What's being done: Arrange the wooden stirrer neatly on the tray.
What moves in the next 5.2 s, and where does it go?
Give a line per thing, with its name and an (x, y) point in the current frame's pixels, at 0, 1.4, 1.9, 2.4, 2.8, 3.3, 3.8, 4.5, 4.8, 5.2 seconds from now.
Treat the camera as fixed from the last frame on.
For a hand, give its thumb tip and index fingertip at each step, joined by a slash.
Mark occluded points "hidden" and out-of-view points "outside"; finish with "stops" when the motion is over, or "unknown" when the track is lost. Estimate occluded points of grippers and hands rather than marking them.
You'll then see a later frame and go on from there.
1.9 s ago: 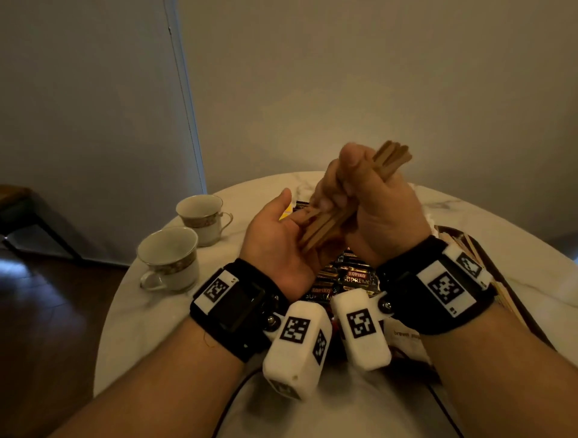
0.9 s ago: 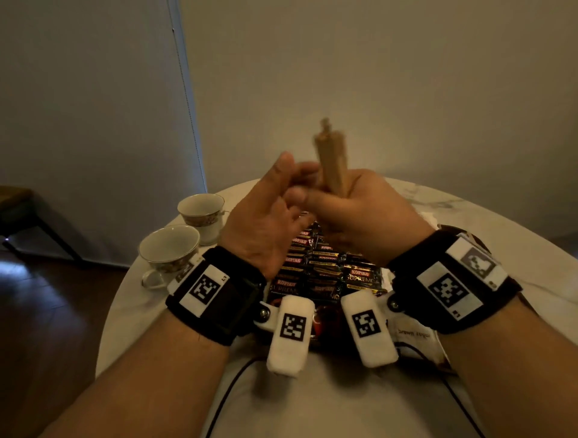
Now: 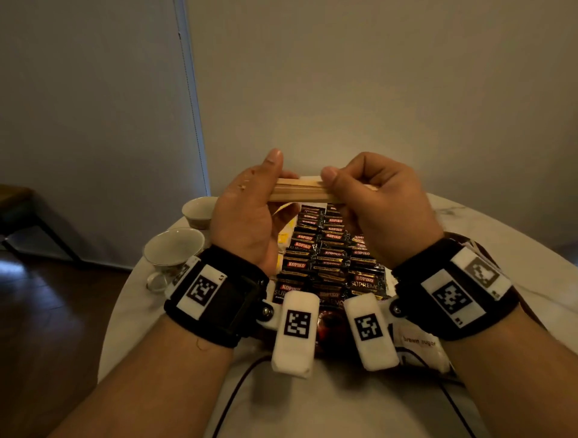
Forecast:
bundle of wooden stirrers: (307, 191) (324, 197) (429, 215) (444, 253) (440, 259) (443, 257) (445, 259) (451, 257) (393, 202) (393, 202)
left hand: (274, 156)/(284, 174) (329, 153)/(308, 189) (443, 183)/(451, 192) (470, 235)/(459, 236) (470, 245)/(465, 252) (479, 273)/(470, 256) (480, 271)/(461, 256) (486, 271)/(465, 260) (483, 273)/(481, 266) (521, 347)/(512, 334)
right hand: (326, 170)/(335, 188) (362, 175)/(358, 197) (453, 211)/(491, 206) (476, 244)/(494, 249) (456, 248)/(485, 256) (485, 263)/(490, 262) (496, 261)/(488, 252) (509, 284)/(499, 273) (544, 306)/(530, 297) (548, 330)/(539, 323)

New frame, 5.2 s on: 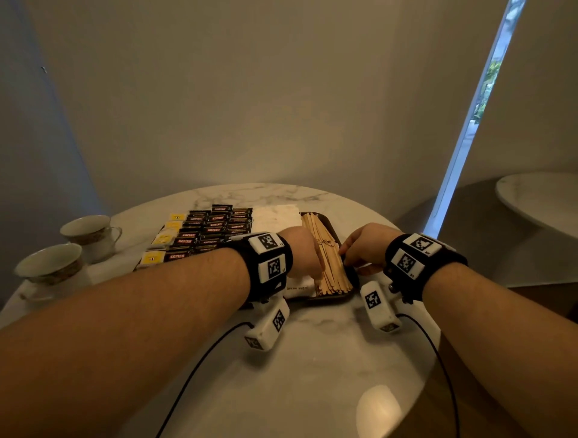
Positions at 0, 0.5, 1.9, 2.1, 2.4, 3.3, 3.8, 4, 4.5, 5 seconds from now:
dark tray of sachets and stirrers: (246, 251) (252, 252) (216, 214) (214, 213) stops
white teacup with patterned band: (53, 271) (53, 271) (53, 271) (53, 271) (53, 271) (63, 274) (68, 272) (142, 242) (307, 212) (312, 196)
white teacup with patterned band: (89, 238) (89, 238) (89, 238) (89, 238) (89, 238) (92, 235) (121, 232) (185, 218) (336, 201) (347, 199)
left hand: (323, 271)/(322, 266) (243, 313)/(240, 299) (201, 231)/(196, 228) (201, 228)/(195, 225) (197, 226)/(193, 227) (26, 286)/(15, 297) (26, 256)/(15, 268) (108, 226)/(106, 236) (298, 205)/(304, 211) (315, 205)/(320, 205)
right hand: (345, 259)/(344, 257) (312, 249)/(332, 252) (267, 198)/(278, 206) (269, 199)/(278, 206) (258, 196)/(263, 195) (106, 230)/(107, 235) (135, 228)/(131, 241) (202, 215)/(196, 225) (346, 202)/(341, 210) (352, 199)/(351, 210)

